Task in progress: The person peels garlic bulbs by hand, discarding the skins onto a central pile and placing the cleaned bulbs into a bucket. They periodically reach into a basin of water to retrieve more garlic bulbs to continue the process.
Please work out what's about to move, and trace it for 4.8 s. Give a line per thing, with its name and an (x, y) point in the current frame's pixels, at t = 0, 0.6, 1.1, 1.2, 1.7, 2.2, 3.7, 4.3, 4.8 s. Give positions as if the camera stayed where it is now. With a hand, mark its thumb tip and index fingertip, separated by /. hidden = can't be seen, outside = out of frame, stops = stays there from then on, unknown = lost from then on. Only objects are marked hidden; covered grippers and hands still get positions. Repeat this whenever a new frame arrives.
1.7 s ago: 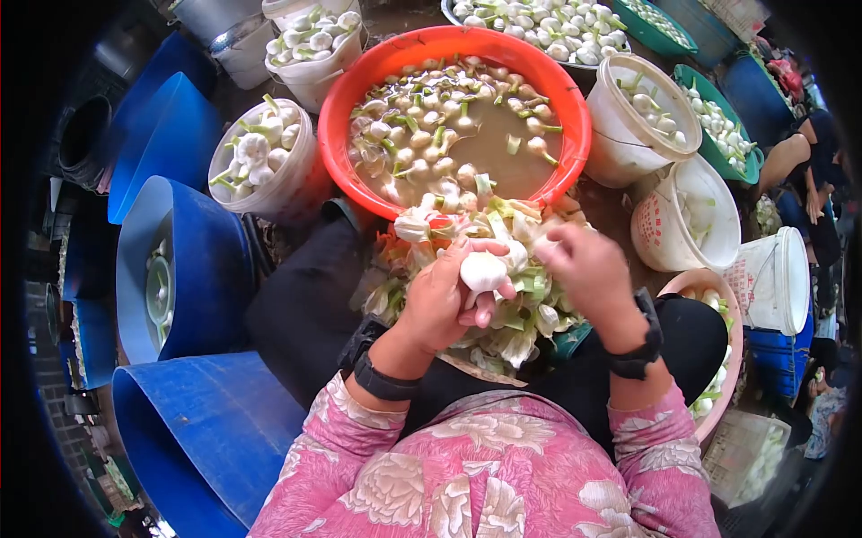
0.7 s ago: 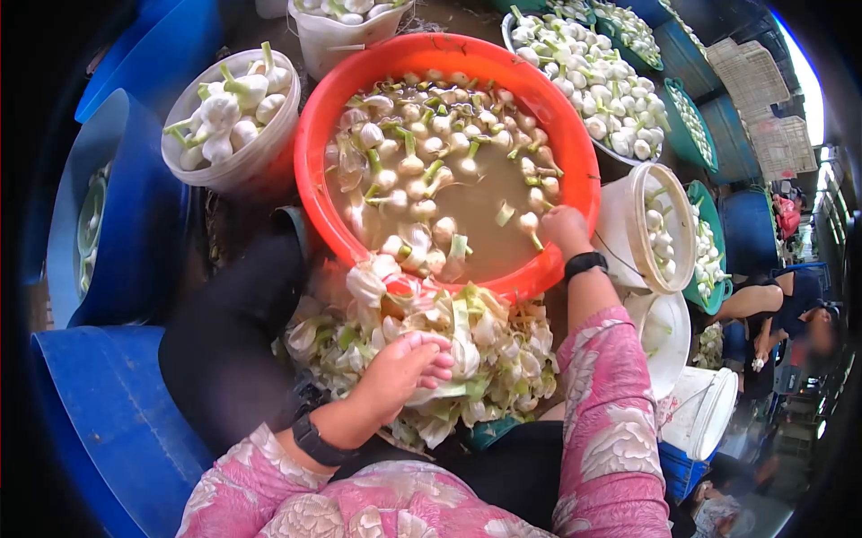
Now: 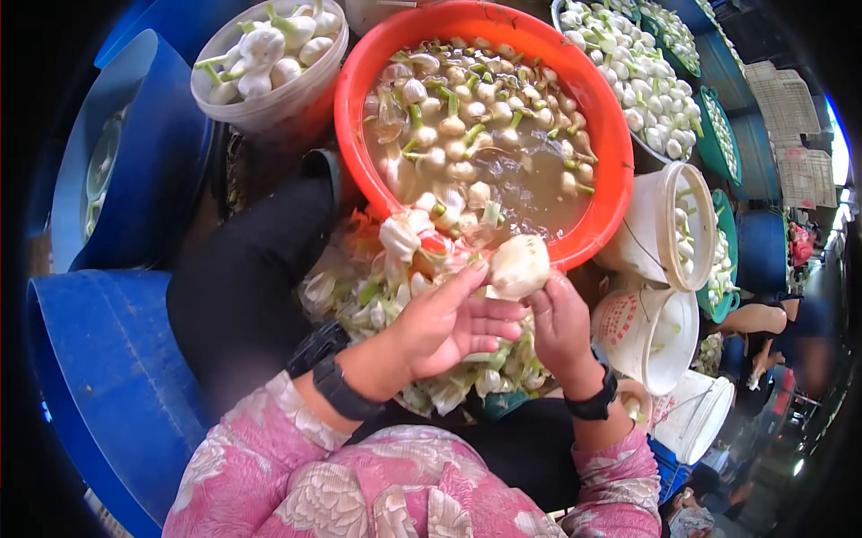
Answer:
garlic bulb: (519, 265) (513, 366) (504, 319) (501, 311) (482, 330) (511, 369) (506, 242) (514, 204) (691, 339)
left hand: (477, 270)/(510, 281) (503, 390)/(510, 327) (498, 336)/(496, 287) (489, 321)/(496, 293) (463, 311)/(507, 323) (495, 385)/(519, 350) (472, 293)/(454, 258) (446, 250)/(456, 244) (457, 298)/(465, 302)
right hand: (534, 292)/(530, 274) (541, 373)/(543, 361) (533, 341)/(530, 334) (557, 328)/(548, 327) (535, 371)/(530, 364) (555, 339)/(558, 337) (539, 246)/(541, 246) (553, 221)/(534, 222) (681, 348)/(675, 346)

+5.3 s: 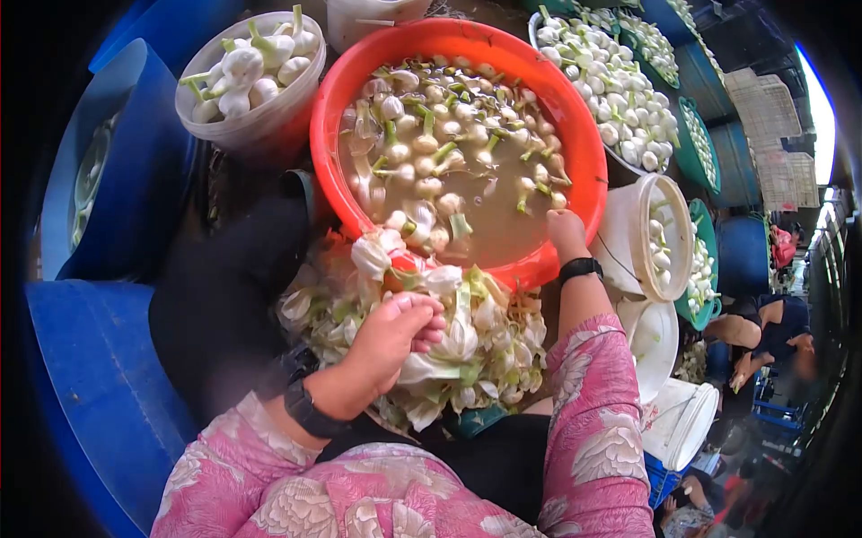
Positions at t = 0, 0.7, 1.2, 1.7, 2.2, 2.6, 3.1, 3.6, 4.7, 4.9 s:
garlic bulb: (558, 200) (470, 251) (463, 348) (445, 315) (423, 298) (444, 335) (442, 327) (451, 337) (614, 325) hidden
left hand: (428, 309)/(436, 309) (410, 266)/(448, 272) (451, 386)/(457, 327) (442, 347)/(438, 290) (396, 291)/(432, 314) (423, 327)/(464, 338) (421, 352)/(464, 299) (430, 356)/(476, 319) (420, 308)/(428, 291) (435, 315)/(446, 305)
right hand: (550, 213)/(552, 213) (468, 278)/(462, 270) (491, 387)/(490, 370) (478, 343)/(471, 344) (511, 327)/(513, 318) (497, 390)/(493, 387) (477, 351)/(459, 378) (515, 340)/(495, 367) (626, 326)/(614, 324) (639, 286)/(618, 280)

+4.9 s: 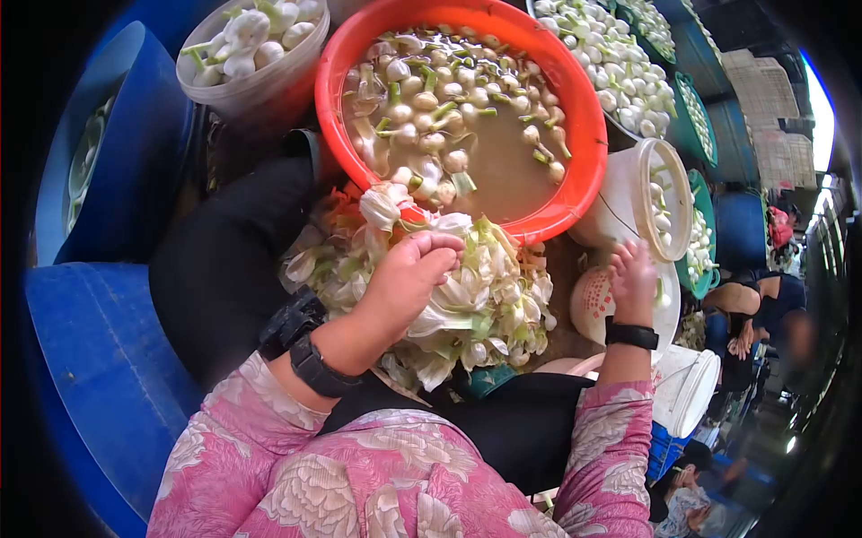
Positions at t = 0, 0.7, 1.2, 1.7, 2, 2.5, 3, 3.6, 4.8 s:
garlic bulb: hidden (473, 134) (471, 253) (462, 286) (442, 250) (457, 296) (472, 300) (475, 287) hidden
left hand: (452, 253)/(462, 246) (427, 217)/(436, 212) (472, 274)/(474, 228) (448, 288)/(476, 251) (416, 238)/(460, 248) (448, 257)/(484, 281) (466, 324)/(488, 275) (477, 300)/(494, 251) (449, 256)/(457, 250)
right hand: (644, 240)/(623, 234) (478, 160)/(485, 156) (509, 279)/(510, 255) (545, 277)/(541, 277) (495, 286)/(491, 272) (510, 324)/(507, 319) (492, 287)/(494, 301) (557, 263)/(539, 300) (465, 197)/(457, 209)

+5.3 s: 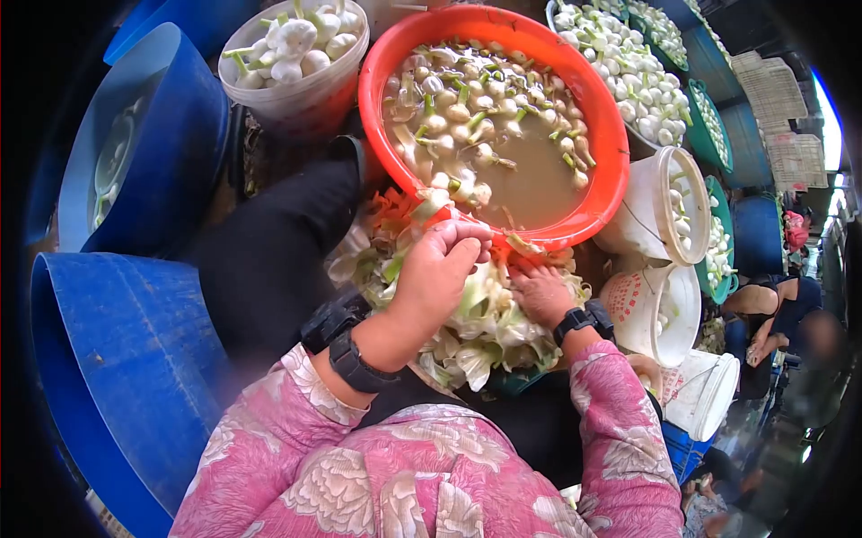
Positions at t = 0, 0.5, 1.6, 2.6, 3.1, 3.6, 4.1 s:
garlic bulb: hidden hidden (508, 265) (505, 268) (484, 269) (491, 275) (494, 299)
left hand: (477, 240)/(491, 237) (470, 235)/(483, 233) (513, 262)/(511, 237) (500, 242)/(523, 242) (488, 237)/(500, 237) (502, 254)/(510, 251) (514, 285)/(522, 287)
right hand: (514, 293)/(516, 277) (476, 186)/(476, 184) (532, 288)/(530, 292) (549, 294)/(542, 278) (569, 304)/(565, 296) (533, 307)/(526, 294) (520, 332)/(524, 336)

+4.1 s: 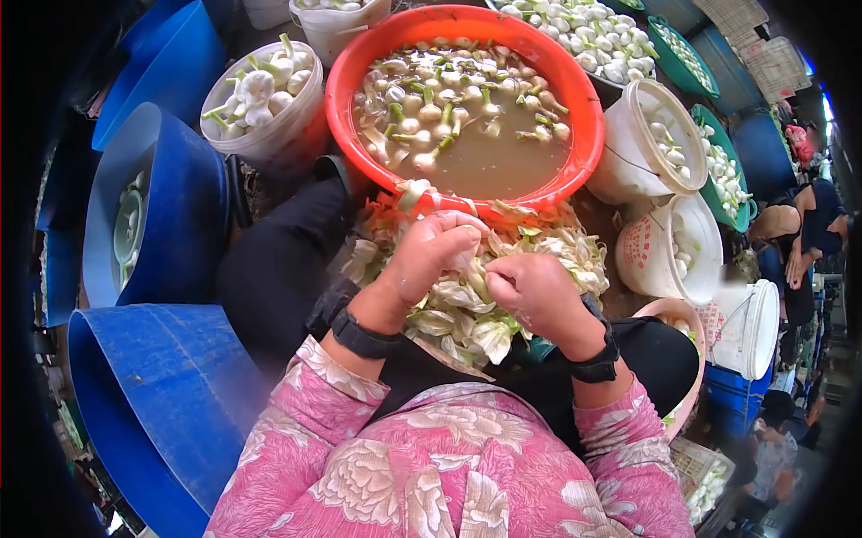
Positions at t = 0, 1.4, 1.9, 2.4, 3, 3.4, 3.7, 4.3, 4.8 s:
garlic bulb: (462, 253) (464, 224) (512, 255) (526, 267) (484, 172) (488, 171) (446, 190) (723, 214) hidden
left hand: (474, 233)/(487, 235) (480, 227)/(477, 203) (473, 245)/(500, 231) (519, 258)/(538, 241) (415, 184)/(415, 183) (433, 179)/(435, 179) (422, 174)/(433, 172) (452, 218)/(461, 224) (473, 218)/(483, 230)
right hand: (497, 278)/(506, 284) (477, 269)/(477, 262) (573, 259)/(556, 281) (578, 234)/(571, 231) (501, 186)/(510, 197) (500, 171)/(504, 172) (474, 200)/(470, 195) (723, 226)/(717, 227) (569, 150)/(560, 145)

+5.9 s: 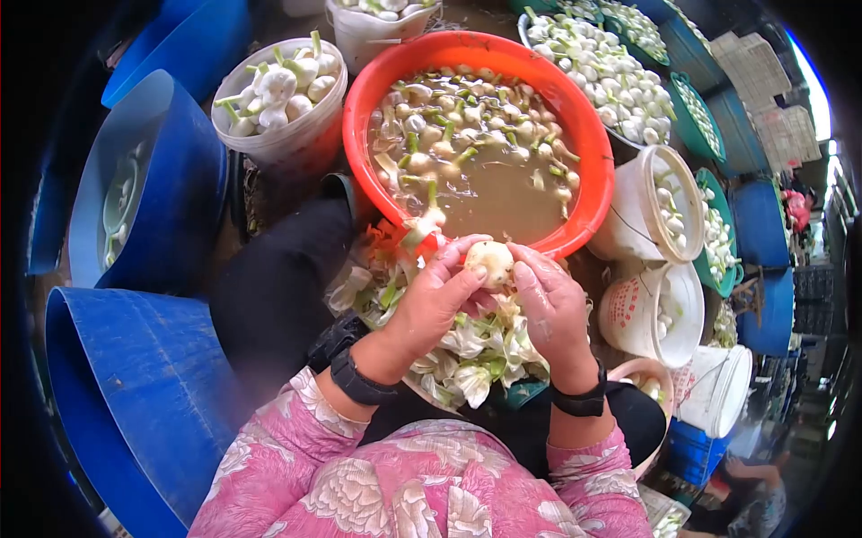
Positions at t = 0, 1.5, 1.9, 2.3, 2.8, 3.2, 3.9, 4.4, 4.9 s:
garlic bulb: (489, 262) (494, 307) (508, 330) (496, 322) (503, 337) (527, 364) (524, 337) (498, 295) (495, 309)
left hand: (478, 266)/(488, 246) (470, 289)/(490, 282) (495, 309)/(510, 303) (474, 295)/(489, 296) (494, 315)/(500, 306) (518, 374)/(527, 319) (518, 361)/(540, 329) (494, 303)/(505, 265) (489, 275)/(506, 285)
right hand: (521, 272)/(517, 251) (536, 342)/(532, 342) (538, 346)/(533, 347) (518, 357)/(506, 367) (532, 354)/(522, 367) (557, 365)/(538, 374) (570, 333)/(556, 340) (530, 329)/(545, 342) (515, 328)/(521, 329)

